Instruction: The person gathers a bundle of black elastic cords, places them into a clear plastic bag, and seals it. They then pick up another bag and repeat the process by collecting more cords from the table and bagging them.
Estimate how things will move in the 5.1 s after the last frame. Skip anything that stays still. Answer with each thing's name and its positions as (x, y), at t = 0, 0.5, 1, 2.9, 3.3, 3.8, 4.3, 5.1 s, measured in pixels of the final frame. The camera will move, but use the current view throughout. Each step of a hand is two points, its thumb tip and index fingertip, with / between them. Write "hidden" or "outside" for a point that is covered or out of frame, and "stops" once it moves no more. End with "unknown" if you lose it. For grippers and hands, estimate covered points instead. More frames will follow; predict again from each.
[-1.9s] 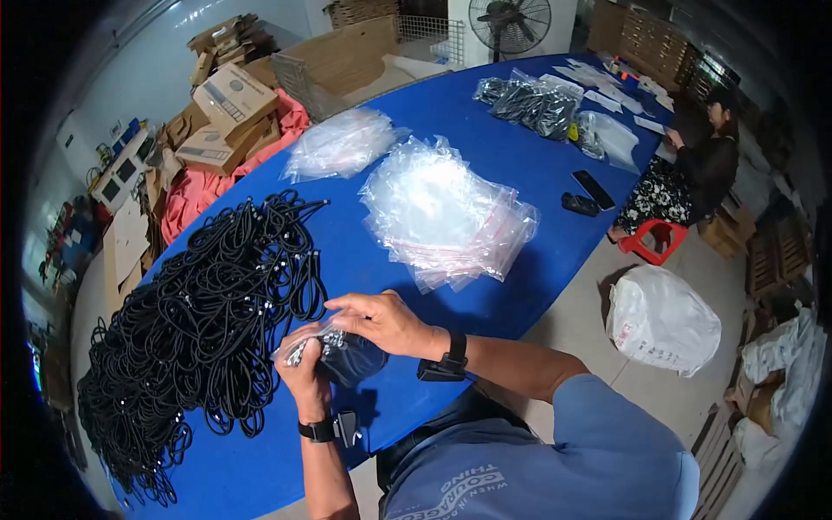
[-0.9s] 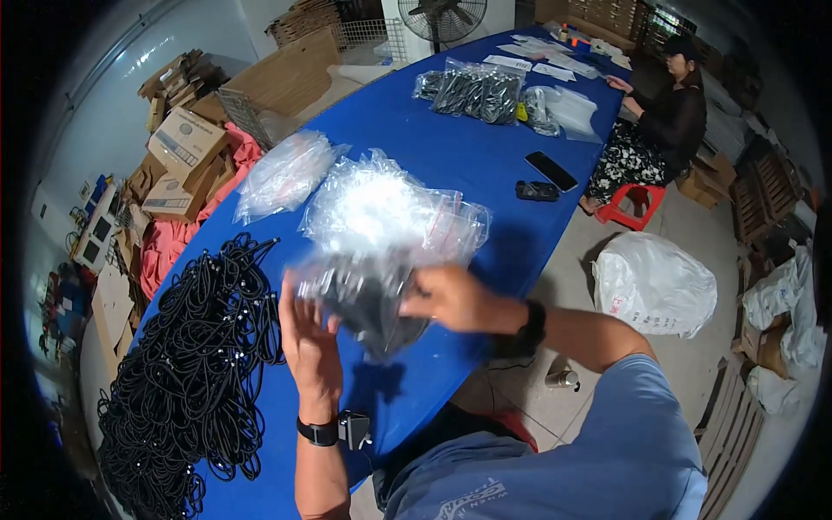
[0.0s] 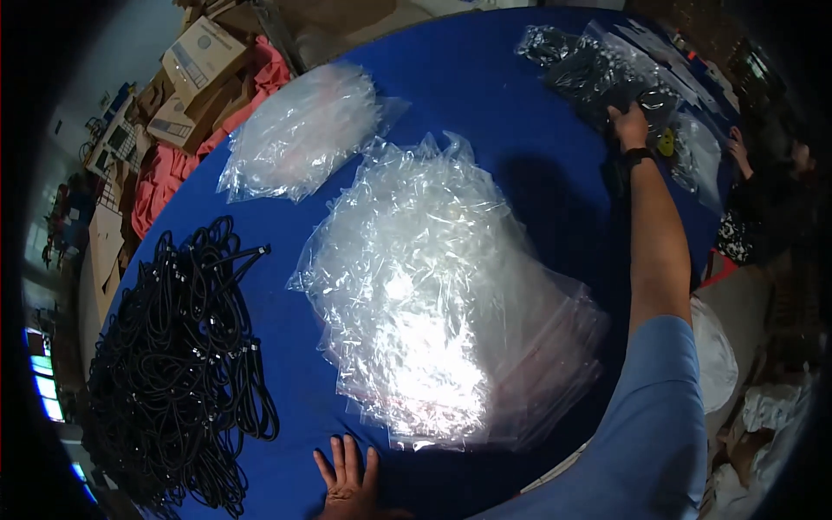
clear bag filled with black cords: (627, 88) (623, 87) (631, 110) stops
left hand: (407, 516)/(368, 450) (407, 511)/(368, 446) (404, 495)/(368, 435) (255, 492)/(265, 488) (245, 496)/(260, 495) (249, 489)/(256, 486) (239, 478)/(236, 476) (182, 440)/(167, 409)
right hand: (609, 102)/(621, 98) (602, 113)/(620, 114) (521, 217)/(524, 174) (265, 464)/(272, 458) (283, 482)/(282, 469) (318, 495)/(304, 479) (318, 486)/(302, 465) (294, 428)/(297, 421)

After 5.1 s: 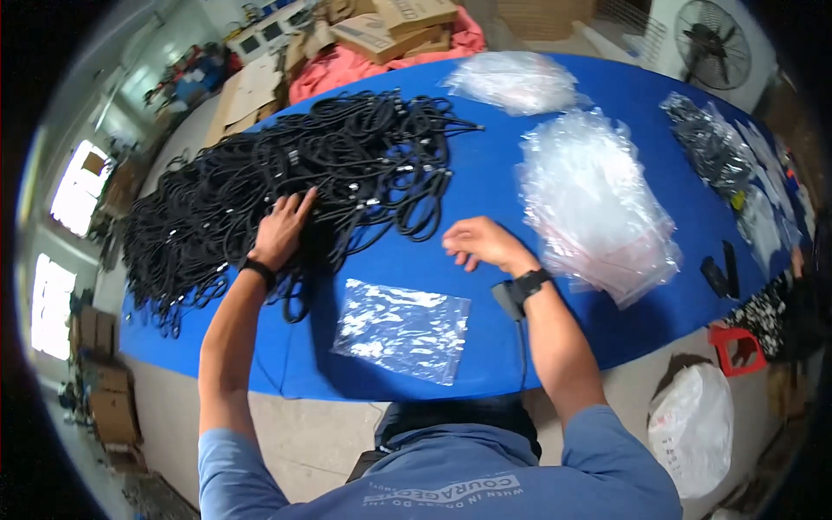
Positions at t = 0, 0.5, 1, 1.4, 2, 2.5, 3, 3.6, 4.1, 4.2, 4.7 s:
tangled bunch of black cords: (312, 208) (303, 151) (426, 217) (422, 235) (438, 192) (451, 202) (440, 208) (437, 207) (428, 199) stops
aligned bundle of black cord loops: hidden hidden hidden hidden hidden hidden hidden hidden (420, 207) (390, 207) (393, 237)
left hand: (298, 224)/(312, 190) (262, 164)/(285, 131) (408, 207)/(401, 178) (380, 210)/(358, 190) (412, 225)/(400, 185) (412, 235)/(419, 206) (401, 354)/(380, 315) (395, 282)/(381, 245) (418, 219)/(400, 185) (385, 217)/(371, 190) (359, 218)/(358, 190)
right hand: (448, 244)/(446, 247) (453, 235)/(452, 235) (474, 199)/(464, 189) (456, 231)/(459, 206) (465, 231)/(465, 202) (475, 224)/(478, 226) (479, 222)/(486, 231) (478, 226)/(487, 235) (471, 263)/(471, 250) (479, 259)/(480, 243) (454, 249)/(462, 212)

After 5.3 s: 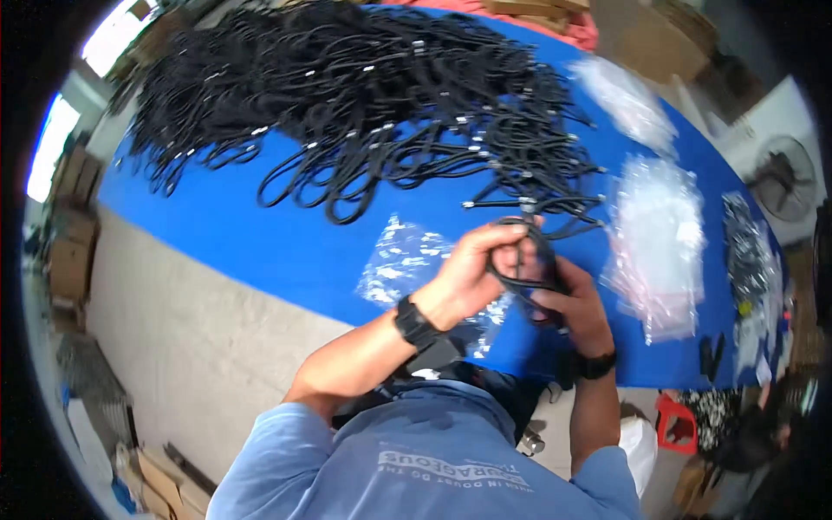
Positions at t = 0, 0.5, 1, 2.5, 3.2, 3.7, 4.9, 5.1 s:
empty clear zip bag: (424, 279) (406, 284) (383, 275) stops
aligned bundle of black cord loops: (530, 260) (543, 260) (506, 262) (530, 301) (481, 291) (512, 301) (525, 293) (521, 290)
left hand: (511, 227)/(533, 221) (412, 309)/(414, 258) (494, 267)/(497, 254) (501, 268)/(505, 259) (472, 260)/(483, 249) (499, 263)/(512, 243) (504, 273)/(509, 259) (500, 269)/(502, 249)
right hand: (536, 293)/(528, 269) (549, 273)/(541, 267) (519, 279)/(514, 266) (562, 312)/(550, 314) (555, 293)/(565, 292) (497, 335)/(520, 301) (554, 290)/(564, 284) (544, 296)/(553, 284)

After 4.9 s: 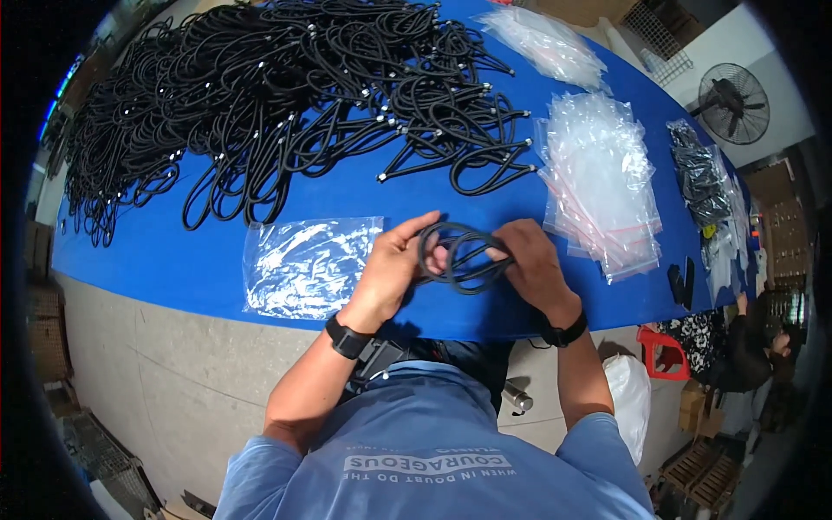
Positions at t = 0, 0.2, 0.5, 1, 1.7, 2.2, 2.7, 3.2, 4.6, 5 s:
aligned bundle of black cord loops: (464, 256) (459, 253) (438, 240) (440, 254) (450, 244) (430, 237) (439, 240) (423, 237) (424, 246) (426, 251)
black elastic cord loop: (487, 173) (487, 173) (487, 173) (488, 192) (547, 197) (447, 223) hidden hidden hidden hidden
black elastic cord loop: hidden hidden hidden hidden hidden hidden hidden hidden (496, 118) (472, 100)
left hand: (435, 239)/(441, 223) (429, 236)/(431, 215) (425, 243)/(412, 207) (425, 253)/(415, 220) (440, 248)/(432, 203) (383, 215)/(410, 203) (380, 213)/(426, 203) (406, 231)/(411, 204) (399, 244)/(397, 208) (406, 251)/(405, 215)
right hand: (495, 247)/(504, 239) (486, 255)/(494, 240) (485, 240)/(480, 219) (505, 210)/(498, 196) (555, 178)/(548, 168) (441, 261)/(439, 239) (466, 251)/(465, 237) (447, 274)/(446, 226) (479, 137)/(489, 128) (468, 115)/(482, 111)

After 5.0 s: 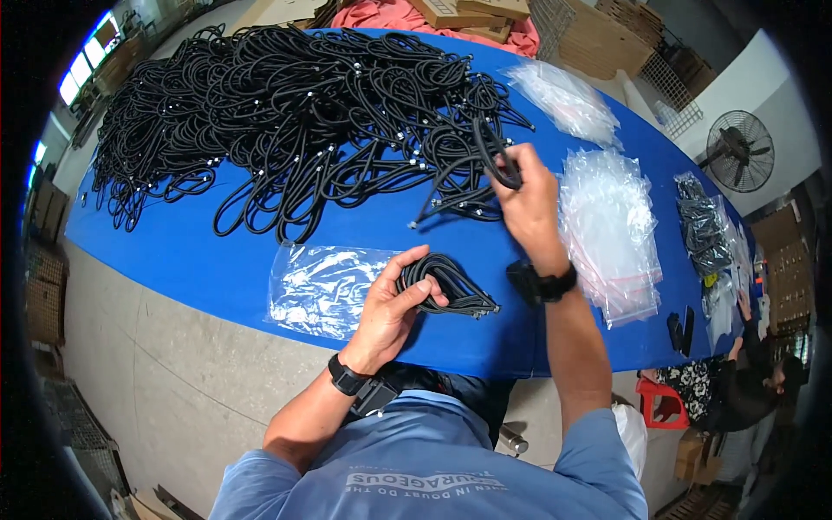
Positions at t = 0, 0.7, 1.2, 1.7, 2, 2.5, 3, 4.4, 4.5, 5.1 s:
aligned bundle of black cord loops: (445, 285) (443, 281) (442, 280) (445, 285) (446, 283) (444, 284) (450, 284) (469, 271) (469, 273) (478, 271)
black elastic cord loop: (497, 153) (447, 256) (458, 270) hidden hidden hidden hidden hidden hidden hidden
black elastic cord loop: hidden (480, 208) (480, 208) (473, 221) (514, 231) (517, 258) (563, 270) hidden hidden hidden
left hand: (427, 283)/(428, 251) (440, 276)/(425, 238) (429, 274)/(417, 239) (428, 280)/(417, 245) (430, 281)/(419, 245) (432, 283)/(422, 246) (451, 292)/(439, 241) (461, 283)/(452, 229) (460, 279)/(454, 228) (473, 280)/(467, 223)
right hand: (492, 167)/(504, 164) (474, 260)/(475, 244) (496, 287)/(492, 262) (486, 227)/(484, 203) (513, 229)/(517, 219) (532, 279)/(541, 250) (579, 262)/(585, 221) (481, 287)/(495, 235) (476, 291)/(493, 233) (482, 285)/(506, 237)

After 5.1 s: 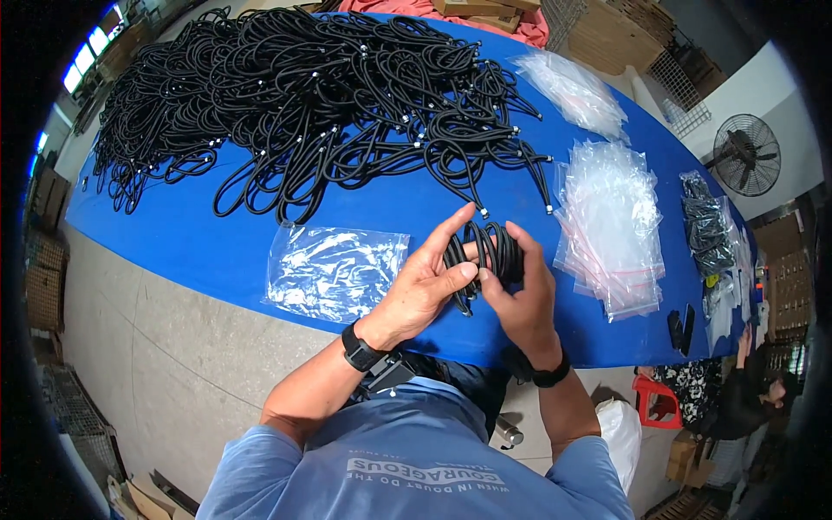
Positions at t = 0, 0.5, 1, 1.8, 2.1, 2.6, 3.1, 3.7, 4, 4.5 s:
aligned bundle of black cord loops: (481, 257) (445, 264) (416, 255) (448, 237) (445, 236) stops
black elastic cord loop: hidden hidden hidden hidden hidden (525, 146) (506, 216) (516, 202) (511, 227) (511, 227)
black elastic cord loop: hidden hidden hidden hidden hidden hidden (531, 243) (554, 240) (561, 228) (574, 237)
left hand: (476, 266)/(471, 209) (452, 271)/(434, 217) (421, 253)/(400, 215) (429, 196)/(436, 172) (434, 195)/(430, 171) (430, 198)/(424, 170) stops
right hand: (484, 273)/(510, 224) (466, 294)/(483, 237) (437, 283)/(423, 232) (508, 224)/(512, 200) (499, 259)/(495, 227) (530, 172)/(539, 147) (528, 224)/(529, 216) (550, 210)/(554, 206) (559, 221)/(566, 219) (586, 220)/(588, 217)

